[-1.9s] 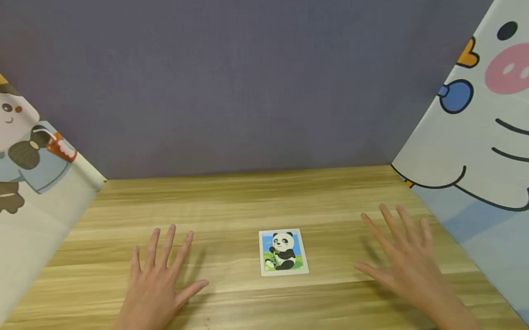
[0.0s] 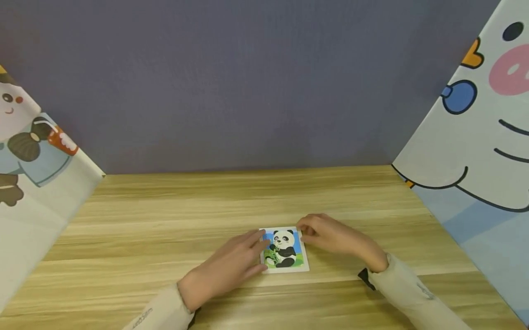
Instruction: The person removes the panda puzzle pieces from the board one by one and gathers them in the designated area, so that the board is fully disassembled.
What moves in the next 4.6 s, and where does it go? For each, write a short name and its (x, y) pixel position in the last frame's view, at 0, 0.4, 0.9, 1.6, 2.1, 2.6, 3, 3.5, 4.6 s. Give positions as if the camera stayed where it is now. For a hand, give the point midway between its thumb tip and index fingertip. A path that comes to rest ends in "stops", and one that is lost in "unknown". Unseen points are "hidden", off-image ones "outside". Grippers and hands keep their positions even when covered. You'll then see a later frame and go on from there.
puzzle piece with panda ear and blue sky: (293, 236) (293, 236) (295, 237) (295, 239) (295, 234) (316, 227) (333, 227) (346, 225) (357, 227)
left hand: (270, 257) (288, 262) (290, 264) (291, 265) (290, 267) (271, 271) stops
right hand: (302, 235) (299, 236) (300, 238) (300, 240) (300, 235) (320, 226) (338, 226) (350, 224) (363, 228)

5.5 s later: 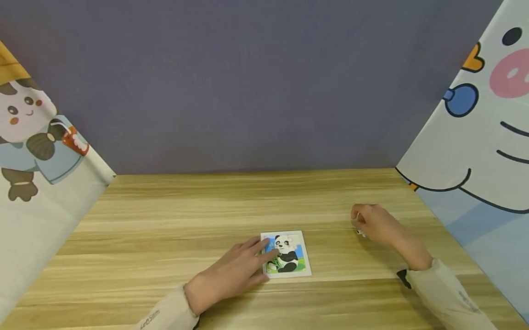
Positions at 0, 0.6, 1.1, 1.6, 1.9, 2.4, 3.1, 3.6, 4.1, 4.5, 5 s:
puzzle piece with panda face: (282, 240) (282, 240) (282, 240) (282, 240) (281, 242) (282, 241) (283, 239) (289, 239) (300, 236) (317, 229) (333, 224)
right hand: (356, 225) (335, 221) (306, 225) (288, 240) (286, 243) (287, 243) (290, 239) (295, 237) (306, 234) (324, 226) (342, 222)

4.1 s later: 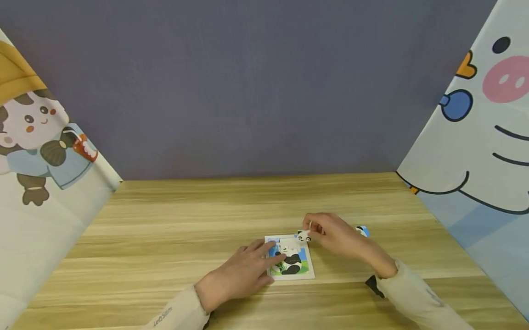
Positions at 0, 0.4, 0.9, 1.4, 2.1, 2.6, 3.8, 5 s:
puzzle piece with panda face: (303, 236) (319, 229) (335, 224) (340, 229) (336, 232) (337, 233) hidden (338, 233)
right hand: (309, 235) (326, 228) (344, 223) (348, 229) (344, 232) (345, 230) (314, 226) (279, 242)

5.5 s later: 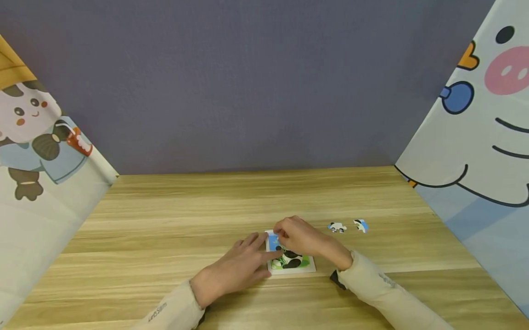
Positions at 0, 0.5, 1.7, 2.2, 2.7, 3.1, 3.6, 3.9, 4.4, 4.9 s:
blue sky corner puzzle piece: (273, 238) (274, 236) (279, 231) (291, 227) (301, 225) (312, 220) (316, 221) (314, 226) stops
right hand: (277, 237) (278, 238) (284, 231) (296, 227) (306, 225) (318, 219) (323, 221) (320, 225) stops

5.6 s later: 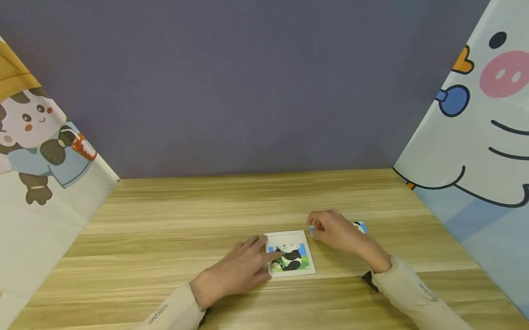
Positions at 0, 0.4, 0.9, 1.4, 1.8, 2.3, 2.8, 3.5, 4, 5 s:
puzzle piece with panda shoulder and blue edge: (300, 251) (300, 251) (300, 250) (298, 253) (299, 254) (298, 253) (298, 252) (310, 248) (339, 246) (372, 248)
left hand: (280, 269) (283, 272) (293, 282) (294, 284) (293, 286) (292, 287) (292, 286) (293, 287) (287, 279) (271, 283)
right hand: (313, 231) (304, 238) (296, 254) (297, 256) (297, 259) (296, 258) (298, 254) (314, 249) (345, 246) (374, 248)

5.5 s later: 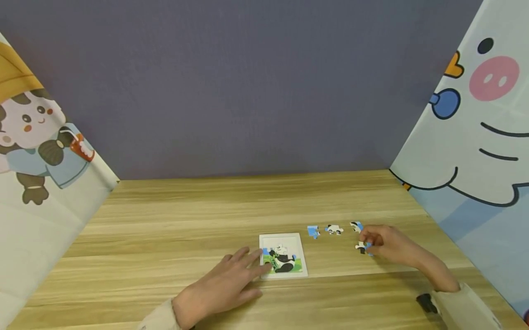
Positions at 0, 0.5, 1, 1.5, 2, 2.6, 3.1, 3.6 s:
right hand: (366, 250) (366, 251) (356, 238) (321, 236) (293, 242) (284, 254) stops

